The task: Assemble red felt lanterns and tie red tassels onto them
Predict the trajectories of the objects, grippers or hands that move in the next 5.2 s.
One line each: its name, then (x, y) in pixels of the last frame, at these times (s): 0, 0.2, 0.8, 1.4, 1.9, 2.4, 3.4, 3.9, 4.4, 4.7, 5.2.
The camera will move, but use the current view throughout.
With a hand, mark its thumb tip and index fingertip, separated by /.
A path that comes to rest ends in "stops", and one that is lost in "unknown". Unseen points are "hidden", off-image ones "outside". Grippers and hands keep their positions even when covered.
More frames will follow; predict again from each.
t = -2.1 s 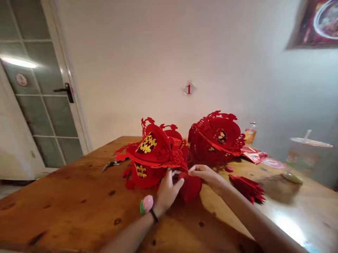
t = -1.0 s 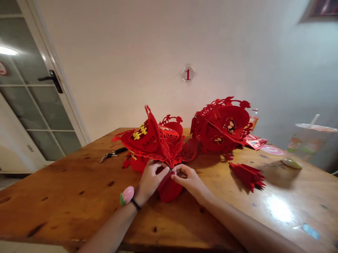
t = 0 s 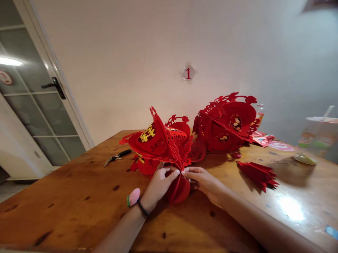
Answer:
red felt heart ornament: (178, 188) (177, 188) (177, 192) (176, 187) (191, 177) (294, 138) (256, 161) stops
right hand: (182, 174)/(183, 177) (183, 173)/(183, 175) (182, 173)/(184, 177) (181, 182)/(182, 175) (197, 170)/(193, 166) (316, 137)/(322, 136) (270, 137)/(264, 136) (180, 167)/(181, 171) (181, 171)/(180, 173) (179, 172)/(180, 174) (183, 171)/(182, 170)

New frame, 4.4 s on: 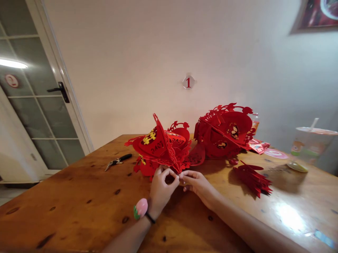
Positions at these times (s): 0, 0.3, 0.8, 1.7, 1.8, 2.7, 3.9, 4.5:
left hand: (177, 175)/(177, 178) (177, 174)/(177, 174) (178, 175)/(177, 178) (179, 181)/(181, 184) (179, 181)/(181, 183) (180, 179)/(184, 182) (183, 174)/(180, 179) (182, 174)/(179, 177)
right hand: (181, 176)/(180, 177) (180, 176)/(180, 178) (183, 175)/(182, 174) (181, 184)/(178, 177) (181, 184)/(179, 177) (182, 182)/(179, 178) (286, 156)/(284, 156) (274, 162)/(272, 162)

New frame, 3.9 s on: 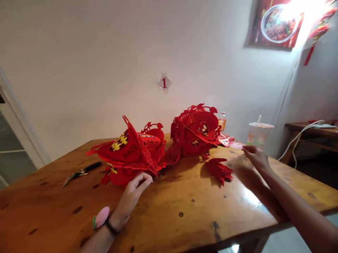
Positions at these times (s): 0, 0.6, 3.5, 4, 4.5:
red felt lantern with gold characters: (133, 153) (135, 153) (102, 158) (126, 186) (120, 204)
right hand: (243, 149)/(242, 149) (237, 154)/(235, 154) (166, 141)/(166, 131) (186, 135)/(185, 127) (176, 132)/(174, 123)

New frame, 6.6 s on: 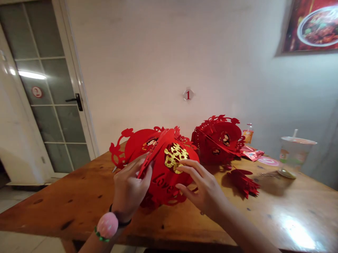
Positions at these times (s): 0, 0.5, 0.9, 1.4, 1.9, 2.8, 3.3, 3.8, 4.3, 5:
red felt lantern with gold characters: (157, 165) (156, 160) (152, 161) (156, 157) (155, 157) (152, 159) (150, 156) (151, 154) stops
left hand: (150, 164)/(152, 157) (150, 149)/(148, 154) (134, 174)/(128, 160) (147, 177)/(143, 172) (146, 173)/(146, 173) (141, 176)/(142, 180) (141, 179)/(144, 179) (145, 171)/(139, 170) (142, 167)/(133, 171) (142, 169)/(132, 174)
right hand: (180, 185)/(177, 171) (169, 166)/(169, 149) (167, 172)/(166, 154) (165, 173)/(164, 155) (172, 172)/(169, 158) (160, 167)/(160, 159) (158, 168)/(161, 159) (154, 163)/(159, 156) (156, 160)/(160, 152) (156, 162)/(158, 155)

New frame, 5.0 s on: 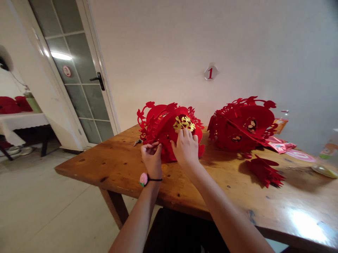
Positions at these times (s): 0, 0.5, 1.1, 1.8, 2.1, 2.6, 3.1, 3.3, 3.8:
left hand: (161, 145)/(152, 148) (161, 145)/(150, 147) (160, 144)/(155, 146) (160, 144)/(156, 146) (164, 144)/(158, 145) (163, 143)/(158, 143) (166, 144)/(161, 142) stops
right hand: (174, 140)/(176, 133) (175, 139)/(175, 134) (172, 140)/(174, 134) (171, 144)/(167, 138) (172, 143)/(170, 139) stops

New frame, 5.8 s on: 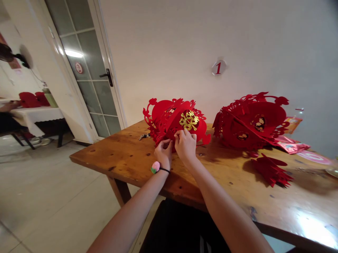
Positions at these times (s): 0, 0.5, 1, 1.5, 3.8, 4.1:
red felt lantern with gold characters: (175, 124) (175, 124) (174, 124) (177, 123) (184, 120) (182, 120)
left hand: (172, 141)/(171, 140) (169, 139)/(169, 138) (165, 138)/(167, 138) (170, 138)/(169, 138) (174, 136)/(175, 136) (175, 138)/(173, 137)
right hand: (178, 135)/(176, 136) (177, 136)/(176, 137) (176, 135)/(174, 135) (173, 138)/(173, 139) (187, 128)/(180, 121) (172, 140)/(170, 129)

